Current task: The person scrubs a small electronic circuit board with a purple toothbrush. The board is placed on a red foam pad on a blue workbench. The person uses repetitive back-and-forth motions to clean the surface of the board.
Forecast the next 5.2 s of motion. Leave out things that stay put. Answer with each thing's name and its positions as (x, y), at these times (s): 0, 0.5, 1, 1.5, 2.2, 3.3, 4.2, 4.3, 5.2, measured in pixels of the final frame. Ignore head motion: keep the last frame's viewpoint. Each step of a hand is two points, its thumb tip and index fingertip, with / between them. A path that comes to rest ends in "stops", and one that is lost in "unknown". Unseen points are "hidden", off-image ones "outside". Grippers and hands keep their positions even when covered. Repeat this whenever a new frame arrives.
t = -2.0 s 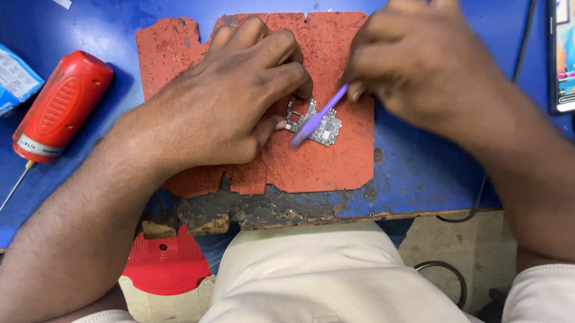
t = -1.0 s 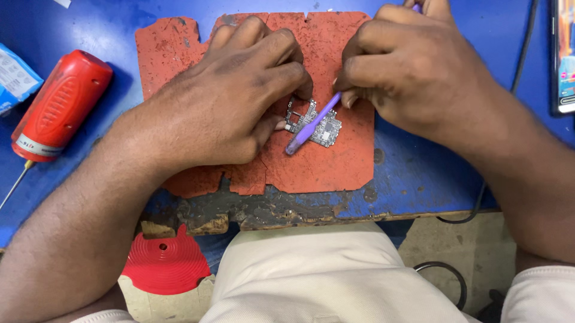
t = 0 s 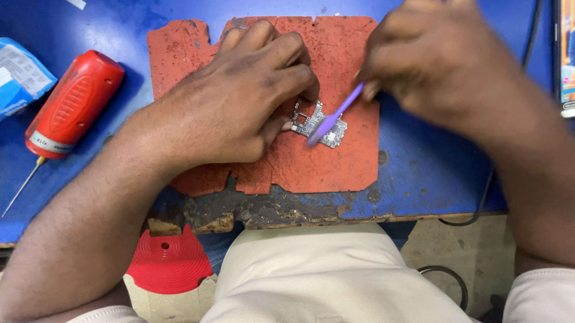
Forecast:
purple toothbrush: (356, 92) (355, 89) (361, 81) (363, 82) (362, 84) (359, 83) (366, 89) (373, 87) (361, 83)
right hand: (377, 77)/(370, 79) (375, 76)/(374, 78) (384, 66)/(382, 70) (383, 66)/(380, 73) (390, 66)/(377, 72) (381, 66)/(381, 75) (398, 73)/(389, 80) (393, 71)/(389, 76) (392, 69)/(378, 73)

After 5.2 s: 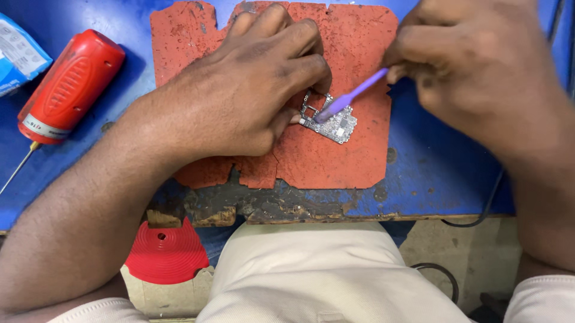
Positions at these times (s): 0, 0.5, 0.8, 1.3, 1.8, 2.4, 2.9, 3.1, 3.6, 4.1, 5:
purple toothbrush: (377, 76) (388, 82) (387, 82) (379, 80) (380, 80) (400, 42) (353, 63) (326, 72) (286, 54) (299, 97) (300, 96)
left hand: (286, 110)/(311, 95) (285, 108)/(313, 92) (282, 110)/(311, 94) (286, 113)/(313, 95) (282, 110)/(311, 92) (297, 63)/(308, 43) (349, 89)/(368, 8) (348, 90)/(386, 54) (287, 29)/(267, 31) (293, 87)/(284, 65) (292, 80)/(283, 67)
right hand: (411, 63)/(396, 66) (421, 63)/(402, 70) (418, 67)/(402, 70) (412, 70)/(399, 69) (410, 65)/(400, 72) (419, 29)/(416, 24) (395, 68)/(413, 40) (374, 79)/(396, 50) (419, 26)/(430, 13) (404, 36)/(403, 31) (393, 48)/(392, 43)

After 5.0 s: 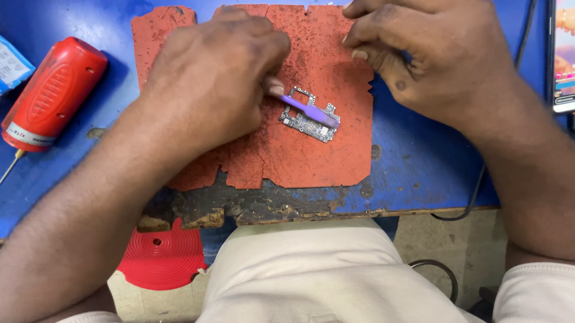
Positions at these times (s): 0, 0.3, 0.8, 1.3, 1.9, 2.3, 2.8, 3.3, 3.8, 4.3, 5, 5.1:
purple toothbrush: (282, 98) (286, 100) (278, 93) (269, 84) (277, 87) (280, 96) (280, 99) (271, 88) (267, 83) (278, 97) (279, 93) (274, 88)
left hand: (273, 82)/(264, 70) (275, 84)/(265, 70) (273, 75)/(261, 66) (262, 66)/(249, 54) (262, 72)/(256, 63) (255, 82)/(256, 70) (271, 80)/(262, 72) (258, 71)/(246, 60) (260, 61)/(248, 48) (254, 85)/(261, 69) (261, 83)/(261, 74) (263, 71)/(258, 58)
right hand: (369, 48)/(367, 43) (368, 51)/(363, 47) (366, 50)/(363, 46) (362, 54)/(359, 45) (367, 55)/(362, 46) (366, 56)/(360, 51) (366, 59)/(362, 53) (365, 56)/(360, 51) (367, 56)/(360, 51) (366, 57)/(358, 50) (381, 37)/(370, 25) (388, 39)/(378, 26)

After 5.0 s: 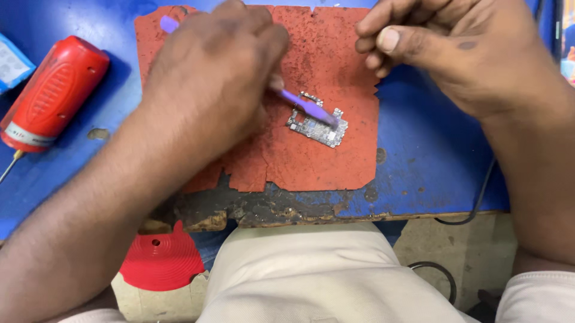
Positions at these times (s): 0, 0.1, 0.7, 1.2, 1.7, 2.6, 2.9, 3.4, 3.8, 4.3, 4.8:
purple toothbrush: (282, 92) (277, 87) (273, 85) (285, 98) (289, 107) (291, 100) (286, 98) (291, 99) (274, 94) (294, 118) (279, 99)
left hand: (264, 82)/(264, 73) (266, 70)/(261, 57) (260, 69)/(253, 57) (273, 84)/(268, 79) (270, 95)/(275, 86) (276, 94)/(276, 82) (269, 90)/(267, 80) (277, 86)/(278, 77) (262, 80)/(253, 71) (269, 103)/(281, 93) (269, 82)/(266, 70)
right hand: (387, 35)/(376, 23) (395, 38)/(385, 25) (371, 49)/(378, 40) (364, 57)/(382, 48) (359, 62)/(377, 51) (352, 73)/(366, 56) (348, 74)/(366, 55) (350, 78)/(367, 60) stops

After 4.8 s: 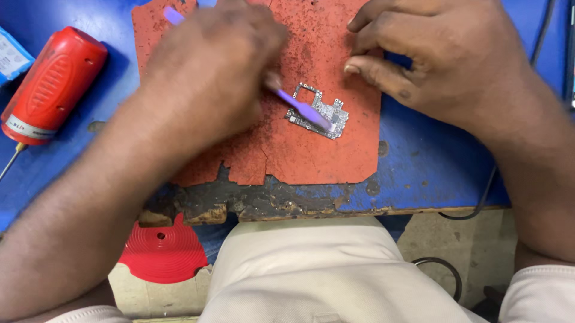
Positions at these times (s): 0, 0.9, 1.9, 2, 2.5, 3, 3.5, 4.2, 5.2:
purple toothbrush: (279, 92) (280, 83) (282, 95) (267, 83) (287, 106) (269, 89) (277, 93) (267, 73) (272, 79)
left hand: (269, 75)/(266, 62) (264, 68)/(266, 55) (258, 73)/(263, 64) (246, 63)/(251, 50) (277, 81)/(276, 78) (245, 83)/(251, 68) (257, 87)/(259, 71) (250, 56)/(250, 49) (246, 77)/(251, 57)

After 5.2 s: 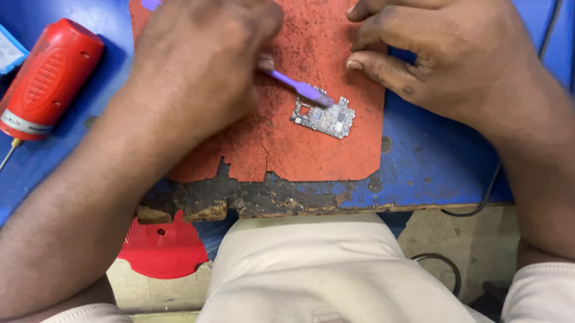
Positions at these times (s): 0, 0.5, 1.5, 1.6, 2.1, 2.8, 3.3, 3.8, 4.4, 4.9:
purple toothbrush: (274, 74) (280, 79) (280, 82) (302, 99) (283, 86) (299, 111) (273, 95) (288, 111) (287, 99) (292, 92)
left hand: (248, 71)/(253, 51) (260, 67)/(264, 54) (263, 74)/(268, 55) (289, 80)/(294, 71) (261, 74)/(267, 62) (281, 90)/(296, 81) (256, 85)/(259, 72) (272, 88)/(277, 83) (278, 79)/(287, 67) (270, 82)/(279, 65)

